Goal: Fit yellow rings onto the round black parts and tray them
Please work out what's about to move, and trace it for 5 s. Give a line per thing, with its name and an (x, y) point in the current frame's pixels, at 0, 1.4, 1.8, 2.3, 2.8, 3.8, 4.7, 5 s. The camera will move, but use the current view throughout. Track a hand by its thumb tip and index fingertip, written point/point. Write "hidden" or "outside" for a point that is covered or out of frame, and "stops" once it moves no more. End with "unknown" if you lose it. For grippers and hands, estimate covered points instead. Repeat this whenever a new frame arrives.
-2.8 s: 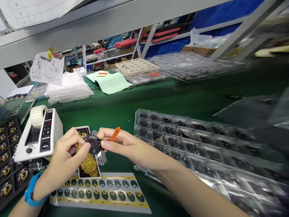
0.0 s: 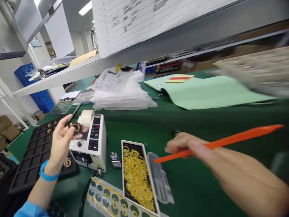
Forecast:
orange plastic stick: (219, 143) (229, 190) (188, 189) (284, 183) outside (198, 155) outside outside
round black part with yellow ring: (75, 128) (138, 139) (140, 141) (139, 146) (142, 155) (141, 144) (124, 129) (128, 135)
left hand: (75, 124)/(71, 116) (136, 139)/(137, 125) (139, 140)/(141, 129) (147, 147)/(145, 137) (152, 155)/(150, 154) (144, 153)/(146, 136) (127, 135)/(124, 122) (134, 140)/(130, 128)
right hand: (184, 143)/(172, 156) (175, 160)/(161, 153) (165, 163)/(147, 154) (201, 149)/(180, 143) (215, 158)/(187, 169) (164, 157)/(173, 164) outside outside

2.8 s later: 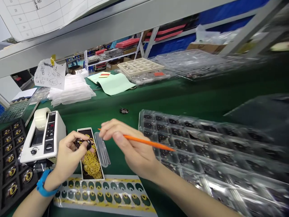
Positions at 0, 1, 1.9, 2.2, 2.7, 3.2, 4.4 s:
orange plastic stick: (138, 140) (110, 131) (149, 107) (167, 128) (159, 117) (108, 127) (99, 136)
round black part with yellow ring: (84, 143) (84, 132) (68, 126) (74, 129) (89, 134) (87, 136) (87, 138)
left hand: (89, 141)/(88, 140) (87, 140)/(86, 125) (71, 130)/(68, 118) (78, 132)/(75, 121) (87, 137)/(89, 126) (88, 142)/(89, 125) (89, 139)/(90, 131)
right hand: (113, 132)/(104, 145) (95, 140)/(100, 143) (150, 112)/(153, 115) (160, 127)/(166, 127) (152, 121)/(143, 124) (93, 134)/(97, 141) (93, 136)/(93, 143)

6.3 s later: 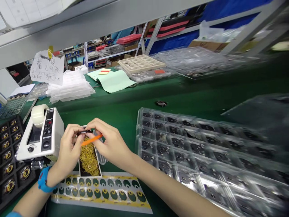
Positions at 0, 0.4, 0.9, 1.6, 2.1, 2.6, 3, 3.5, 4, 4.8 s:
orange plastic stick: (92, 140) (93, 144) (112, 160) (106, 154) (106, 159) (106, 159) (112, 146) (112, 158) (110, 152) (111, 134)
round black part with yellow ring: (84, 133) (84, 136) (81, 137) (82, 142) (83, 144) (84, 143) (83, 139) (82, 147) (81, 142) (87, 134)
left hand: (83, 133)/(85, 132) (85, 137)/(87, 141) (86, 136)/(75, 134) (87, 143)/(85, 133) (84, 145)/(87, 134) (83, 145)/(87, 135) (86, 138)/(80, 136) (86, 147)/(85, 145) (88, 142)/(85, 143) (80, 136)/(89, 131)
right hand: (90, 131)/(88, 135) (90, 136)/(90, 141) (95, 139)/(90, 143) (89, 139)/(85, 141) (89, 141)/(85, 142) (90, 141)/(87, 142) (93, 134)/(94, 130) (91, 146)/(97, 155) (89, 144)/(97, 151) (90, 132)/(94, 143)

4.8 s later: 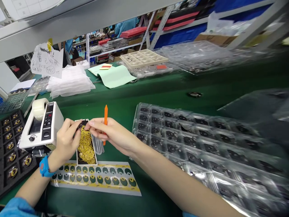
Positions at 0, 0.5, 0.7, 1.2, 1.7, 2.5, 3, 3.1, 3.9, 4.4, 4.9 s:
orange plastic stick: (106, 124) (129, 112) (127, 118) (132, 104) (118, 118) (117, 122) stops
round black part with yellow ring: (84, 124) (102, 114) (112, 106) (107, 107) (92, 129) (93, 131) (93, 131) (93, 131) (92, 130) stops
left hand: (78, 127)/(86, 122) (61, 156)/(64, 153) (35, 156)/(44, 160) (48, 147)/(47, 156) (87, 129)/(84, 141) (88, 131)/(86, 141) (87, 131)/(85, 141) (87, 131)/(85, 141) (87, 130)/(84, 140) (89, 130)/(84, 139) (86, 129)/(78, 130)
right hand: (86, 121)/(90, 132) (102, 111)/(118, 120) (113, 98)/(127, 113) (114, 105)/(116, 112) (101, 125)/(104, 131) (102, 127)/(105, 133) (100, 128)/(104, 134) (100, 128)/(105, 134) (99, 127)/(104, 134) (97, 127)/(103, 134) (98, 127)/(102, 131)

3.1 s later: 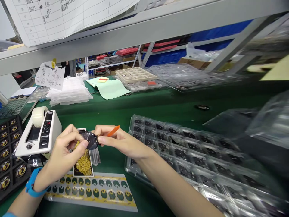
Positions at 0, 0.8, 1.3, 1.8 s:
left hand: (85, 140)/(82, 150) (85, 139)/(81, 149) (87, 139)/(82, 148) (83, 138)/(76, 139)

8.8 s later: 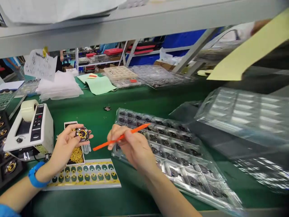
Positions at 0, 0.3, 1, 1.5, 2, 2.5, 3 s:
orange plastic stick: (122, 137) (111, 138) (102, 158) (110, 147) (97, 153) (121, 135) (119, 143)
round black part with yellow ring: (82, 134) (82, 134) (80, 131) (85, 135) (84, 136) (82, 139) (83, 142)
left hand: (84, 134)/(84, 127) (82, 135)/(85, 127) (79, 131)/(82, 124) (86, 137)/(86, 128) (84, 137)/(86, 129) (89, 139)/(86, 134) (89, 142)/(86, 140)
right hand: (126, 131)/(112, 143) (111, 136)/(104, 138) (96, 157)/(91, 159) (102, 146)/(97, 141) (93, 153)/(89, 150) (120, 131)/(110, 133) (112, 139)/(104, 145)

